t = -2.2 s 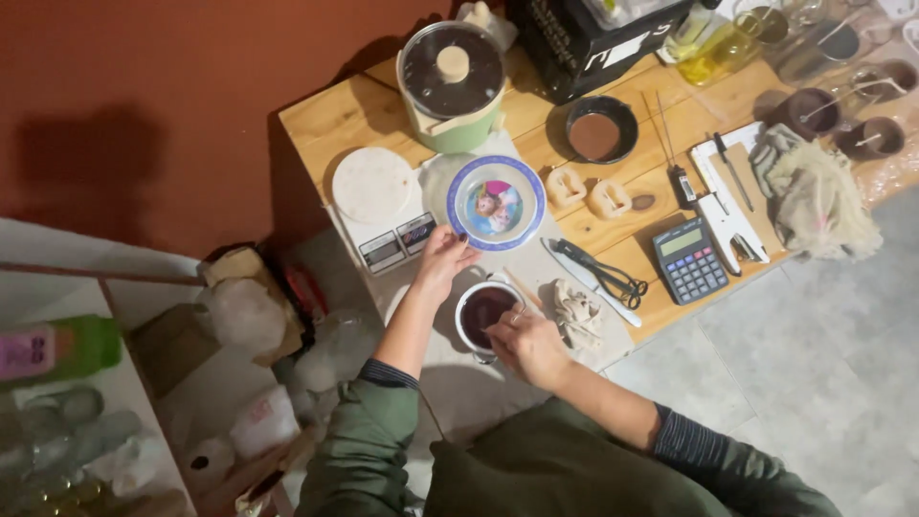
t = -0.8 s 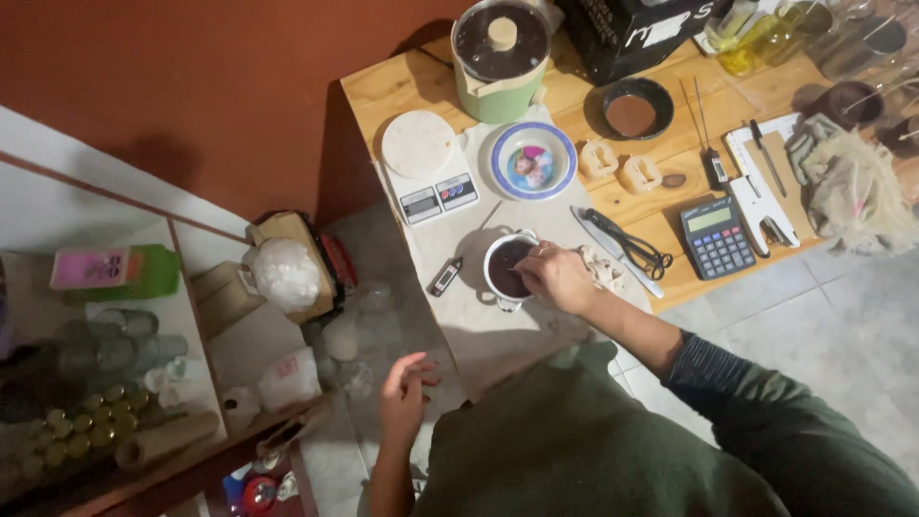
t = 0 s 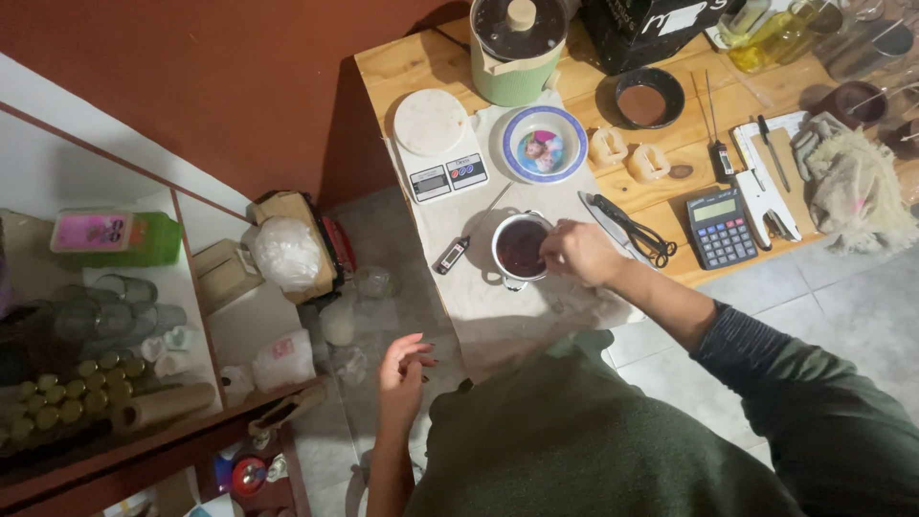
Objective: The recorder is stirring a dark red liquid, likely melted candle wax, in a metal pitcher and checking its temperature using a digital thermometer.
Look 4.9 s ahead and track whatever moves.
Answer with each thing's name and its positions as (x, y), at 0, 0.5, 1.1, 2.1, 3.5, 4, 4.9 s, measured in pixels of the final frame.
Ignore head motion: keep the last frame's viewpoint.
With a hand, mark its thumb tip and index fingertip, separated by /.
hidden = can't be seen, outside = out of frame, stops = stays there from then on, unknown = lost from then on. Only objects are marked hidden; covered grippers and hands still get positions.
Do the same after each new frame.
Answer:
thin stirring stick: (541, 258) (546, 247) (547, 249) (526, 267) (535, 276) (524, 252) (544, 234)
left hand: (416, 361)/(421, 337) (419, 357)/(425, 337) (425, 354)/(434, 333) (425, 351)/(433, 331) (428, 350)/(438, 331) (431, 351)/(440, 331) (462, 351)/(468, 331)
right hand: (550, 263)/(546, 258) (551, 254)/(550, 248) (554, 257)/(551, 253) (534, 277)/(527, 268) (543, 281)/(540, 276) (535, 258)/(529, 251) (553, 262)/(553, 257)

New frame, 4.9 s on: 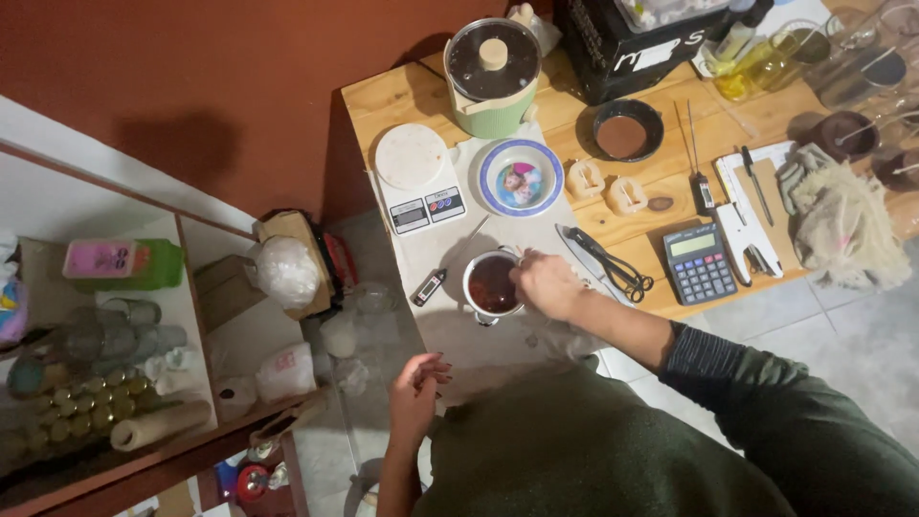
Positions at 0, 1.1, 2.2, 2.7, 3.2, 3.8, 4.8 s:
thin stirring stick: (513, 263) (505, 274) (504, 265) (500, 262) (498, 268) (505, 264) (489, 269)
left hand: (431, 376)/(438, 356) (415, 399)/(420, 378) (412, 390)/(419, 370) stops
right hand: (521, 291)/(521, 286) (514, 293)/(511, 291) (517, 282)/(517, 277) (511, 283)/(510, 278) (508, 277)/(505, 271) (522, 265)/(516, 260) (500, 274)/(492, 270)

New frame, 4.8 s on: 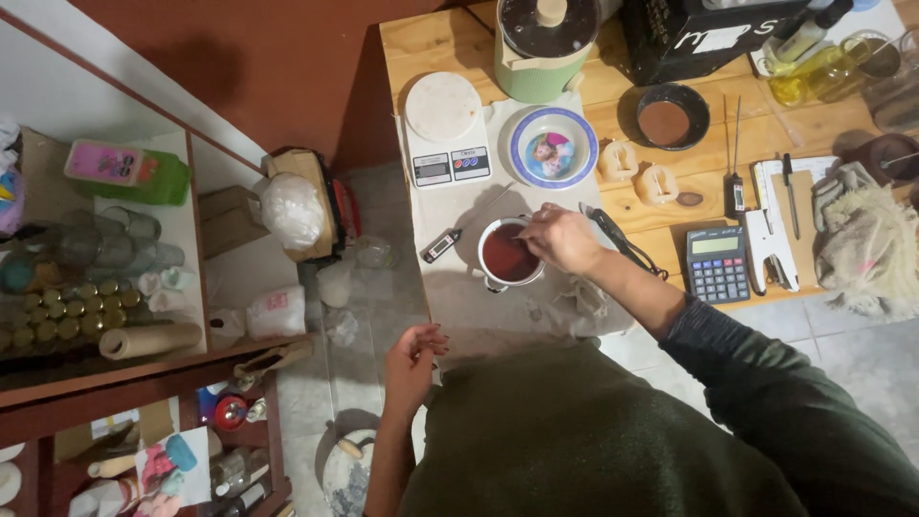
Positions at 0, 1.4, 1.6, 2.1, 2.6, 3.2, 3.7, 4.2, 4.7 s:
thin stirring stick: (521, 236) (538, 258) (511, 266) (515, 266) (523, 276) (513, 275) (513, 277) (520, 278) (524, 278)
right hand: (531, 243)/(525, 237) (546, 271)/(548, 268) (522, 277)/(518, 273) (530, 278)/(527, 273) (539, 282)/(537, 278) (524, 284)/(524, 280) (523, 290)/(524, 283) (529, 291)/(533, 285) (536, 285)/(537, 280)

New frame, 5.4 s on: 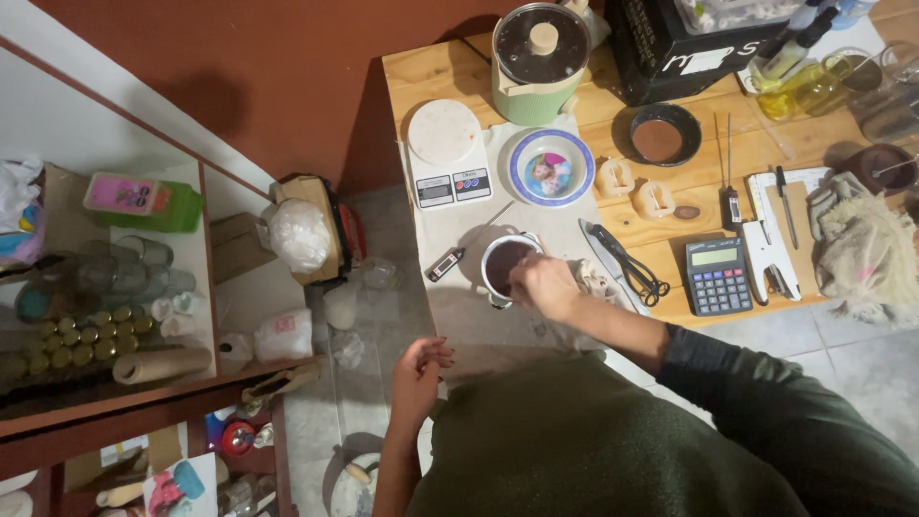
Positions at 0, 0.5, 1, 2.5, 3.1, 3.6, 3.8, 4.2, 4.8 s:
thin stirring stick: (511, 279) (511, 273) (513, 285) (523, 284) (516, 284) (517, 287) (518, 261) (514, 281) (519, 269)

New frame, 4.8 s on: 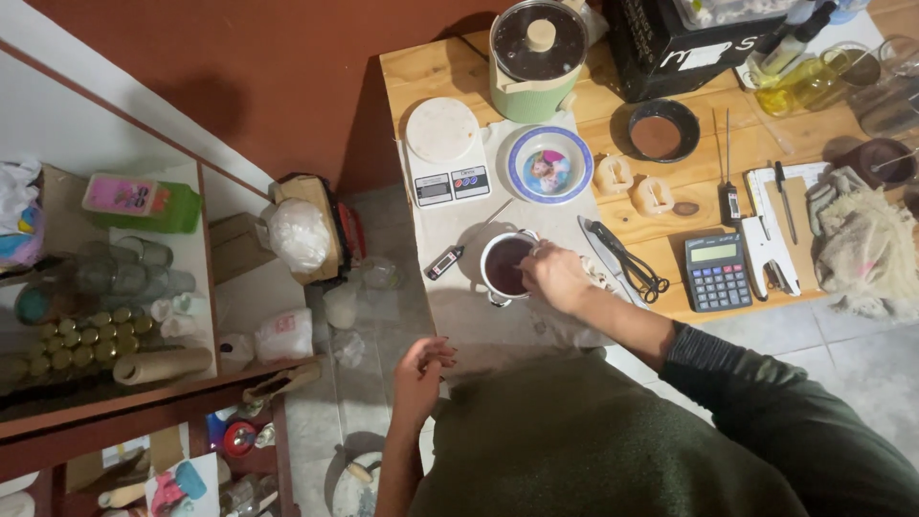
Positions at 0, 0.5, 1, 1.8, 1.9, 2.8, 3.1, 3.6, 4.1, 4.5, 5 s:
thin stirring stick: (520, 267) (527, 267) (535, 275) (512, 273) (523, 258) (520, 286) (528, 253) (518, 259) (515, 271) (523, 288) (535, 277)
right hand: (529, 278)/(526, 272) (534, 276)/(535, 273) (541, 284)/(545, 276) (524, 284)/(521, 278) (528, 272)/(529, 266) (531, 296)/(530, 292) (533, 267)/(538, 264) (524, 271)/(525, 267) (527, 280)/(517, 272) (539, 298)/(538, 296) (549, 283)/(548, 282)

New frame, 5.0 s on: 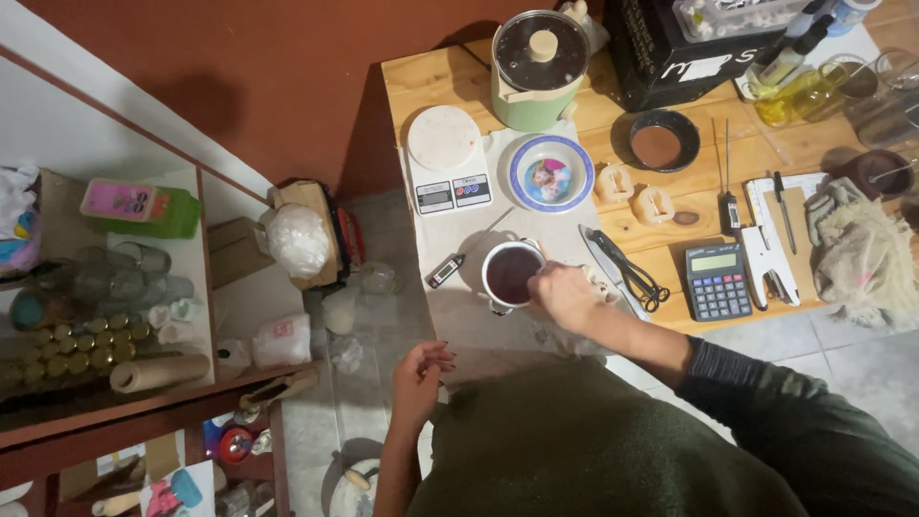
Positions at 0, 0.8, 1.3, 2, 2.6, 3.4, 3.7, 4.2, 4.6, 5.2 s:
thin stirring stick: (531, 284) (515, 282) (515, 286) (528, 262) (530, 261) (520, 289) (536, 262) (534, 265) (518, 271) (528, 253)
right hand: (545, 291)/(544, 289) (522, 296)/(522, 291) (522, 298)/(523, 294) (530, 276)/(531, 269) (535, 272)/(536, 266) (535, 297)/(534, 292) (543, 274)/(546, 267) (540, 276)/(544, 271) (525, 285)/(528, 280) (534, 273)/(537, 269)

